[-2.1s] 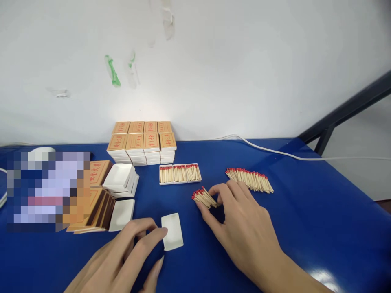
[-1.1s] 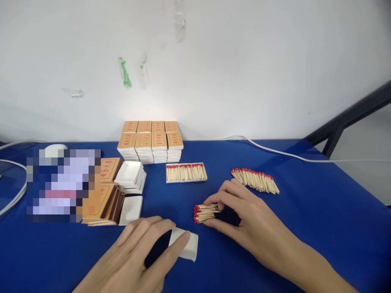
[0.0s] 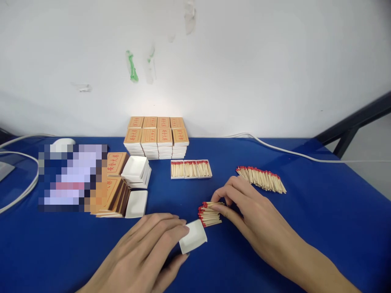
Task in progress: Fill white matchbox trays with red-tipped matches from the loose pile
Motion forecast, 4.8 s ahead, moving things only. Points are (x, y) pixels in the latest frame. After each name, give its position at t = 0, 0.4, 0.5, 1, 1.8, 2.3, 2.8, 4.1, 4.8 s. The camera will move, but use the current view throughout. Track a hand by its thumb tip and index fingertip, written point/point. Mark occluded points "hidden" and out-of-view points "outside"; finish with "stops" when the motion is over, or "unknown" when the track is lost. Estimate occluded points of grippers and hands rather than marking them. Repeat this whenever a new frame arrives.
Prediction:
bunch of red-tipped matches: (210, 214) (196, 239) (193, 241) (195, 238) (210, 217) (210, 216) (196, 234) (205, 214) (205, 214)
left hand: (177, 246)/(190, 231) (178, 247)/(184, 221) (177, 247)/(186, 222) (178, 250)/(187, 225) (173, 249)/(181, 223) (173, 248)/(182, 220) (180, 248)/(189, 222) stops
right hand: (216, 201)/(214, 207) (195, 238)/(197, 240) (193, 239)/(196, 242) (201, 229)/(200, 235) (211, 208)/(213, 212) (215, 209)/(213, 212) (201, 226)/(202, 234) (203, 239)/(207, 233) (204, 224)/(210, 231)

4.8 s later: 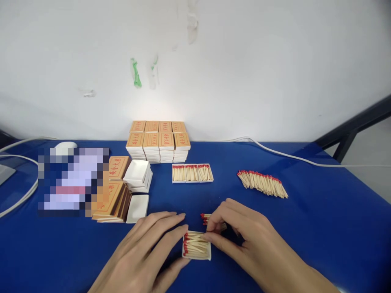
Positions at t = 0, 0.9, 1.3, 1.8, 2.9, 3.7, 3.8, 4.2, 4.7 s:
white matchbox tray: (197, 245) (197, 249) (197, 249) (197, 250) (194, 245) (195, 244) (195, 243) (196, 242) (192, 238)
left hand: (185, 252)/(189, 226) (185, 255)/(193, 243) (177, 258)/(195, 247) (172, 254)/(197, 254) (176, 252)/(182, 230) (172, 249)/(179, 232) (173, 250)/(179, 232) (180, 250)/(180, 232) (172, 247)/(179, 228)
right hand: (207, 229)/(212, 236) (206, 234)/(213, 244) (219, 201)/(208, 199) (219, 197)/(215, 201) (193, 240)/(197, 252) (216, 223)/(213, 209) (215, 235)/(213, 212) (214, 216)/(219, 221) (214, 210)/(214, 217)

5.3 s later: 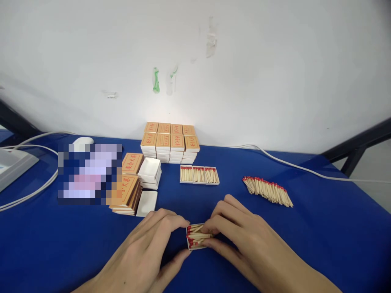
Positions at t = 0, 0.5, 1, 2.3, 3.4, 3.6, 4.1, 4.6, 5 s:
left hand: (182, 245)/(189, 227) (184, 247)/(198, 241) (183, 250)/(201, 240) (171, 245)/(211, 241) (189, 246)/(200, 235) (189, 249)/(201, 232) (188, 248)/(201, 230) (187, 248)/(198, 227) (178, 238)/(190, 210)
right hand: (204, 235)/(203, 238) (207, 241)/(205, 240) (210, 240)/(212, 245) (221, 210)/(222, 215) (214, 245)/(218, 249) (213, 240)/(216, 246) (208, 231)/(206, 239) (205, 234)/(204, 234) (199, 280)/(194, 214)

